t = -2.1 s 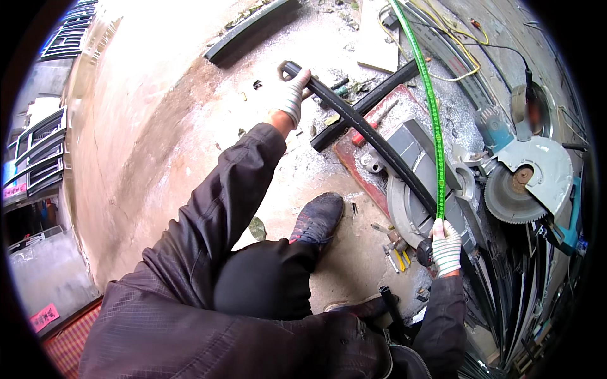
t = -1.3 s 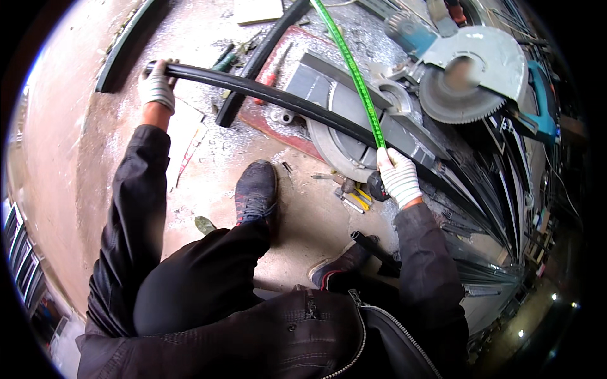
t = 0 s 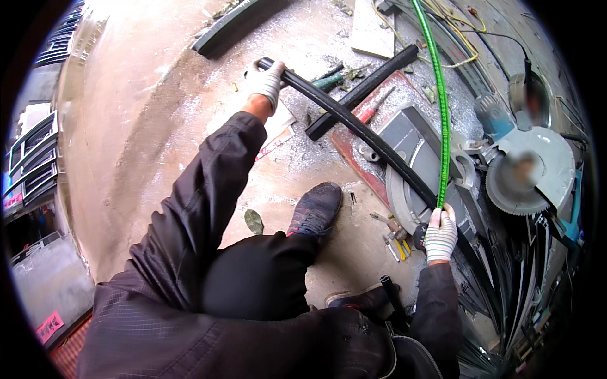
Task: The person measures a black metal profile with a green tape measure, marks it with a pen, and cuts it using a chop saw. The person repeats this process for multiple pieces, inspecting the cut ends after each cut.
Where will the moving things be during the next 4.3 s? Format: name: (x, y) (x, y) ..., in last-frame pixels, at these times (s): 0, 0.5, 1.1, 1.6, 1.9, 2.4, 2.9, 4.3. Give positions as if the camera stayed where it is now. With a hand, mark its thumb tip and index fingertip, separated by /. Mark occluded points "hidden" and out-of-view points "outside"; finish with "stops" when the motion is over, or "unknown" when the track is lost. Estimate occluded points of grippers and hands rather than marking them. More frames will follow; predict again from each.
long black metal profile: (384, 151) (399, 167) (400, 167) (400, 168) (401, 169) (399, 168) (378, 146) (440, 178)
green tape measure: (443, 104) (436, 135) (433, 142) (431, 145) (431, 146) (432, 143) (438, 89) (539, 135)
left hand: (281, 64)/(268, 60) (271, 62)/(264, 61) (270, 57)/(264, 58) (268, 58)/(263, 58) (270, 58)/(264, 58) (267, 58)/(260, 57) (261, 45)/(247, 43) (180, 109)/(151, 37)
right hand: (438, 209)/(438, 211) (433, 210)/(434, 213) (430, 209)/(433, 211) (430, 210)/(433, 211) (430, 210)/(433, 210) (431, 210)/(432, 211) (446, 230)/(446, 232) (484, 283)/(488, 271)

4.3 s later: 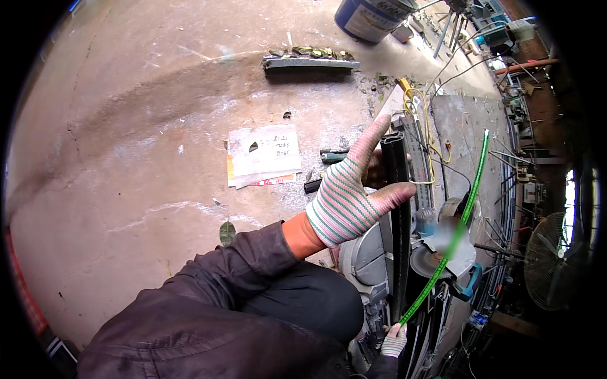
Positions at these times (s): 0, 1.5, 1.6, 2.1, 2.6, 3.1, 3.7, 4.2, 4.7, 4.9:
long black metal profile: (401, 246) (376, 244) (372, 236) (352, 215) (356, 221) (355, 223) (341, 214) (376, 232) (370, 230) (370, 230)
green tape measure: (455, 241) (445, 243) (438, 242) (388, 191) (376, 201) (371, 207) (374, 211) (359, 215) stops
left hand: (409, 196)/(381, 119) (368, 152)/(354, 114) (358, 143)/(345, 108) (301, 86)/(298, 84) (300, 78)/(298, 79) (300, 76)/(298, 77) (311, 103)/(302, 105) (358, 215)/(381, 207) (355, 209)/(361, 204) (355, 211)/(361, 205)
right hand: (397, 323)/(399, 317) (390, 315)/(387, 312) (388, 310)/(387, 306) (363, 257)/(361, 256) (366, 257)/(363, 259) (364, 265)/(359, 264) (366, 269)/(357, 273) (364, 274)/(358, 279) (373, 279)/(367, 285) (372, 279)/(368, 284)

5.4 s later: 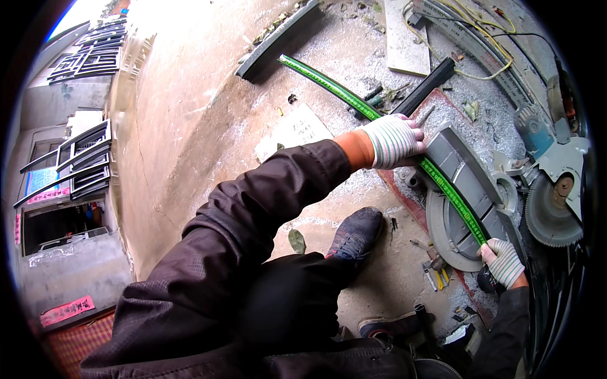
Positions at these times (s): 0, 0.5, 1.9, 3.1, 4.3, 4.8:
long black metal profile: (444, 181) (443, 177) (458, 189) (461, 193) (452, 183) (453, 185)
green tape measure: (424, 164) (414, 154) (429, 162) (431, 166) stops
left hand: (412, 162)/(420, 150) (401, 155)/(410, 141) (394, 133)/(407, 125) (391, 131)/(411, 119) (454, 247)/(481, 226) (454, 247)/(481, 226)
right hand: (485, 248)/(483, 257) (483, 243)/(484, 251) (482, 234)/(489, 235) (480, 231)/(488, 231) stops

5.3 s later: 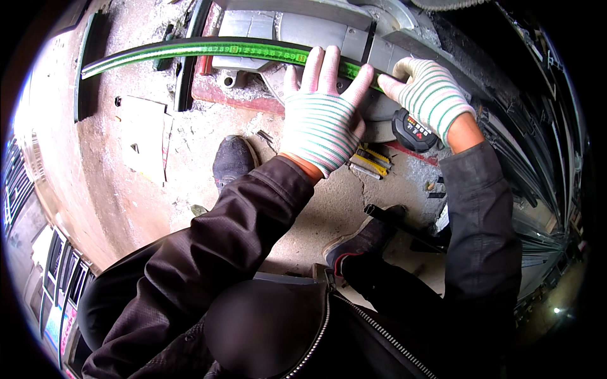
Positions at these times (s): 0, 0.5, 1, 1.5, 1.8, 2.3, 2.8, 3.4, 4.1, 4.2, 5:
long black metal profile: (289, 45) (288, 47) (286, 49) (266, 48) (264, 49) (263, 47) (259, 61) (263, 49) (258, 46) (257, 45) (284, 49)
green tape measure: (241, 48) (240, 52) (238, 55) (216, 53) (208, 54) (209, 53) (204, 45) (206, 50) (204, 51) (204, 50) (236, 54)
left hand: (352, 114)/(372, 69) (351, 115)/(370, 70) (350, 115)/(369, 71) (360, 129)/(372, 72) (361, 129)/(369, 70) (363, 125)/(370, 69) (358, 120)/(361, 65) (355, 114)/(355, 61) (353, 116)/(354, 63) (353, 116)/(355, 63) (341, 111)/(363, 76)
right hand: (381, 79)/(399, 76) (381, 83)/(401, 76) (381, 85)/(401, 80) (392, 92)/(407, 85) (391, 91)/(402, 83) (393, 90)/(400, 83) (392, 90)/(397, 81) (394, 91)/(397, 82) (391, 90)/(394, 79) (392, 91)/(394, 80) (381, 86)/(390, 76)

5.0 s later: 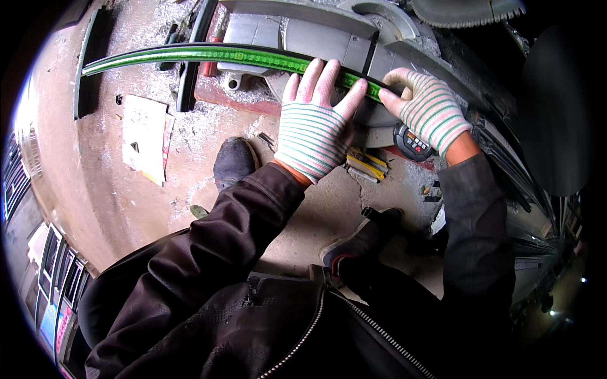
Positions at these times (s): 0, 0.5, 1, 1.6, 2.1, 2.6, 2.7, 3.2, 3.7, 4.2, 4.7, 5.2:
long black metal profile: (289, 54) (297, 54) stops
white marker pen: (362, 174) (362, 174) (362, 174) (362, 174) (362, 174) (362, 174) (362, 174) (362, 174) (362, 174) (353, 165) (369, 174) (408, 162)
left hand: (343, 117)/(366, 84) (346, 127)/(373, 88) (347, 122)/(372, 84) (353, 126)/(370, 82) (354, 127)/(370, 82) (351, 124)/(373, 84) stops
right hand: (382, 94)/(391, 84) (382, 94)/(390, 84) (380, 94)/(390, 81) (381, 94)/(389, 84) (380, 94)/(389, 82) (380, 94)/(388, 83) (380, 94)/(388, 82) (381, 94)/(392, 80) (434, 126)/(431, 128) (353, 157)/(347, 167) (362, 165)/(359, 172) (405, 156)/(404, 152)

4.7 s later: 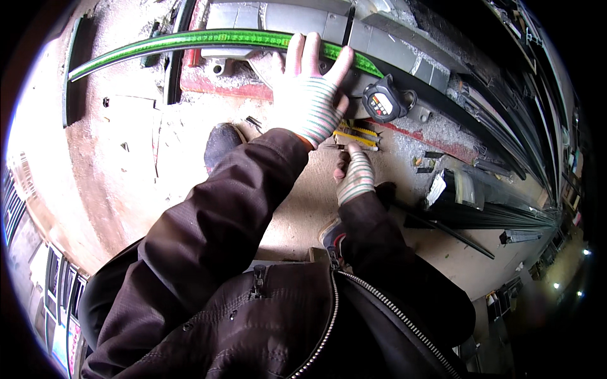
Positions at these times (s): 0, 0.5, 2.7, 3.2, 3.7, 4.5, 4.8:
white marker pen: (358, 148) (396, 125) (385, 30) (384, 32) stops
right hand: (351, 141)/(348, 148) (392, 121)/(391, 119) (370, 35)/(369, 34) (367, 39)/(366, 36) stops

